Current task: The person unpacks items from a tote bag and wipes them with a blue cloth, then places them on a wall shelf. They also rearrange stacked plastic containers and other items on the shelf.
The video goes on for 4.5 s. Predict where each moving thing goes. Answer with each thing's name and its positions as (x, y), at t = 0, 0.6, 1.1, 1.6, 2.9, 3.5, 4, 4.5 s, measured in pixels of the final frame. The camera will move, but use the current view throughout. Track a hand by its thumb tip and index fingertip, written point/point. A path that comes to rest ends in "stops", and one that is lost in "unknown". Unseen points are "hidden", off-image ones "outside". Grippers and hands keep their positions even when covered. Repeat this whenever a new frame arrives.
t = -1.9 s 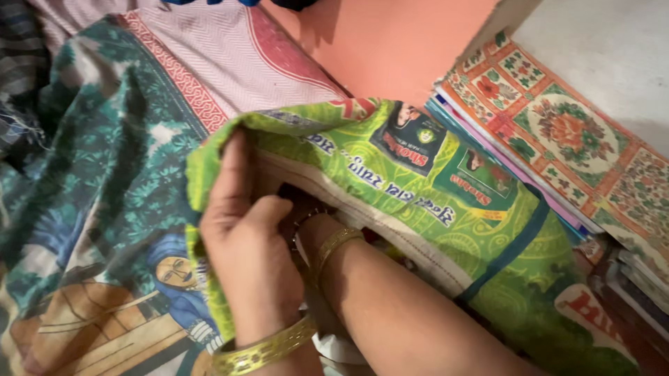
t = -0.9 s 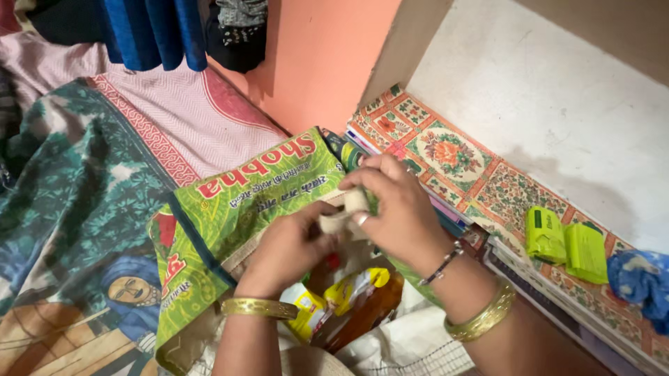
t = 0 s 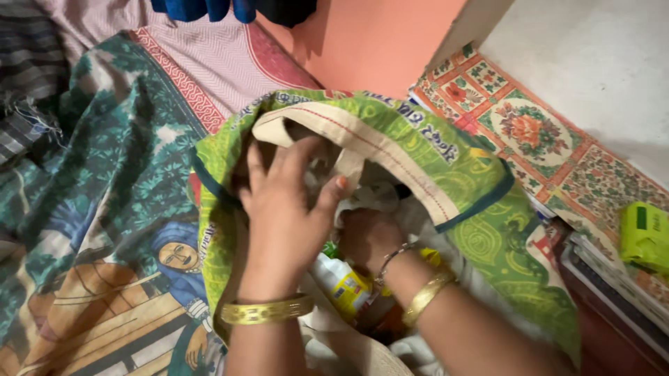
green printed tote bag: (376, 230) (375, 224) (350, 230) (377, 233) (365, 241) (382, 236) (375, 245) (368, 227)
bright green Dyna soap pack: (330, 250) (456, 238) (604, 225) (588, 174) (606, 196) stops
amber bottle with red cap: (372, 252) (372, 252) (372, 252) (372, 252) (517, 206) (655, 165) (667, 175) (667, 175)
left hand: (341, 184)/(320, 147) (348, 175)/(337, 148) (359, 195)/(355, 178) (326, 163)/(315, 158) (335, 174)/(323, 151) (358, 174)/(341, 153) (343, 170)/(330, 149) (323, 161)/(314, 144)
right hand: (330, 231)/(337, 218) (289, 234)/(290, 200) (603, 235)/(597, 187) (560, 180)/(609, 138) (578, 228)/(589, 174) outside (461, 194)/(454, 183) (376, 227)/(376, 193)

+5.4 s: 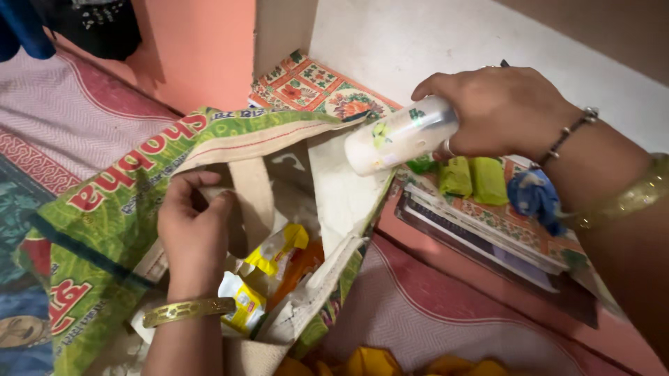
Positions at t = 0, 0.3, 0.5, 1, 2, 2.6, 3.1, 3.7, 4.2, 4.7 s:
green printed tote bag: (219, 240) (242, 233) (250, 232) (253, 232) (253, 246) (248, 242) (251, 233) (256, 250) (275, 278) (238, 192)
clear bottle with black pump: (406, 134) (481, 119) (463, 74) (402, 98) (407, 90) stops
orange bottle with purple cap: (296, 272) (296, 272) (296, 272) (296, 272) (297, 306) (500, 115) (444, 108) (430, 117) stops
left hand: (228, 188)/(217, 177) (207, 185)/(193, 170) (213, 183)/(201, 171) (216, 182)/(202, 170) (205, 184)/(191, 169) (215, 185)/(203, 171) (211, 185)/(199, 173) (212, 196)/(182, 185) outside/(220, 372) (147, 248)/(155, 235)
right hand: (441, 155)/(424, 98) (518, 131)/(493, 89) (498, 97)/(491, 46) (403, 89)/(386, 82) (308, 295)/(299, 285) (494, 119)/(482, 104) (448, 87)/(449, 90) (358, 225)/(347, 199) outside (376, 199)/(342, 194)

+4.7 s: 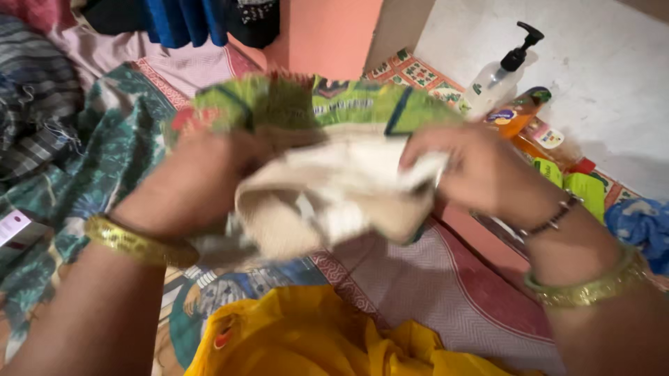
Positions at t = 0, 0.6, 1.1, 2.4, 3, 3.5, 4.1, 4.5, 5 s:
green printed tote bag: (319, 162) (311, 201) (250, 149) (317, 141) stops
blue cloth: (640, 230) (640, 230) hidden (657, 223) (631, 187) (514, 153) (602, 194) (630, 193) (611, 195)
lime green soap packet: (587, 194) (587, 194) (587, 194) (587, 194) (591, 198) (593, 201) (641, 184) (651, 144) (640, 167)
left hand: (255, 186)/(260, 179) (212, 184)/(198, 124) (160, 148)/(101, 81) outside/(662, 203) (632, 202)/outside (529, 155)/(533, 119) (613, 212)/(665, 176) (667, 214)/outside (615, 200)/(645, 168)
right hand: (435, 180)/(405, 170) (370, 187)/(370, 141) (341, 137)/(337, 81) (668, 260)/(664, 211) outside/(664, 182) (580, 215)/(610, 188) outside/(630, 155) (663, 160)/(621, 142) (646, 183)/(607, 166)

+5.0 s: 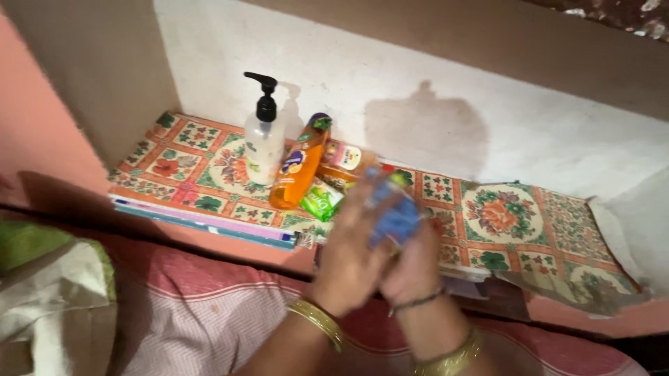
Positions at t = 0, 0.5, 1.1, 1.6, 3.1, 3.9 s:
blue cloth: (392, 212) (358, 192) (351, 174) (383, 222) (398, 194) (398, 178)
lime green soap packet: (397, 183) (377, 216) (366, 209) (402, 219) (409, 200) (405, 207)
left hand: (384, 232)/(393, 191) (363, 215)/(364, 171) (371, 217)/(370, 168) (390, 255)/(383, 205) (419, 206)/(403, 171) (414, 193)/(393, 159)
right hand: (411, 191)/(377, 186) (393, 183)/(369, 177) (363, 166)/(338, 170) (413, 178)/(384, 184) (434, 176)/(390, 174) (421, 184)/(393, 178)

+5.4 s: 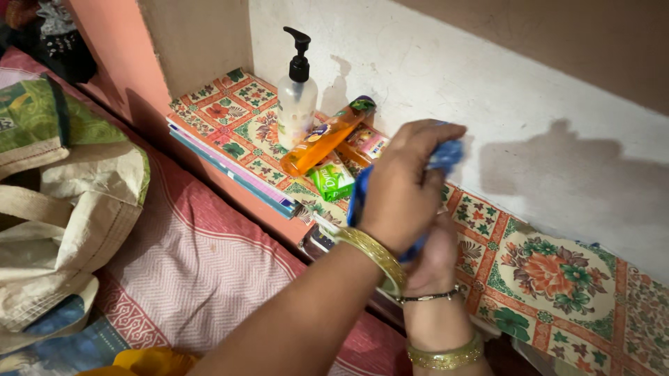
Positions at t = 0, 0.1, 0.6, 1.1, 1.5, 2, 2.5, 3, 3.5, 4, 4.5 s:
blue cloth: (434, 162) (427, 164) (404, 174) (373, 205) (374, 169) (392, 187) (400, 220) (397, 217) (377, 187) (367, 180) (375, 164)
lime green soap packet: hidden (423, 214) (408, 210) (395, 194) (384, 216) (400, 220) (401, 190) (399, 194) (395, 206) (388, 213) (388, 217)
left hand: (436, 174)/(459, 137) (420, 182)/(440, 148) (399, 195)/(413, 163) (399, 229)/(404, 201) (389, 182)/(392, 170) (404, 208)/(412, 196) (401, 236)/(420, 222) (401, 236)/(413, 223) (388, 202)/(395, 190) (381, 200)/(387, 189) (395, 178)/(388, 159)
right hand: (428, 187)/(400, 174) (435, 190)/(409, 175) (425, 187)/(401, 171) (408, 191)/(380, 180) (403, 194)/(381, 178) (410, 195)/(392, 186) (422, 192)/(393, 182) (419, 195)/(391, 181) (416, 191)/(396, 177) (407, 194)/(382, 177) (414, 191)/(381, 179)

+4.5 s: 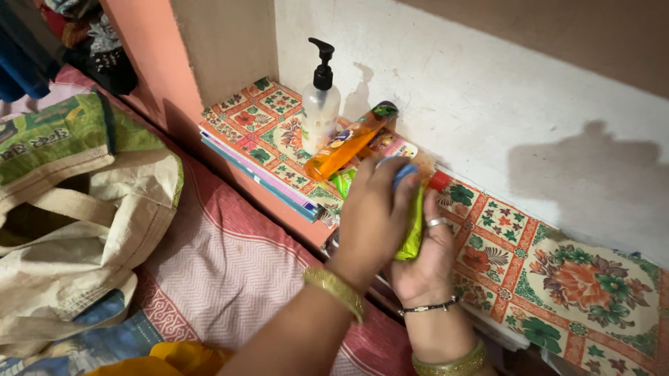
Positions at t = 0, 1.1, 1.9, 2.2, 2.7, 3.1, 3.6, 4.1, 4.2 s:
blue cloth: (398, 172) outside hidden hidden hidden hidden hidden hidden outside
lime green soap packet: (411, 225) (546, 265) hidden hidden hidden hidden hidden hidden hidden
right hand: (437, 199)/(403, 187) (656, 196)/(557, 136) unknown

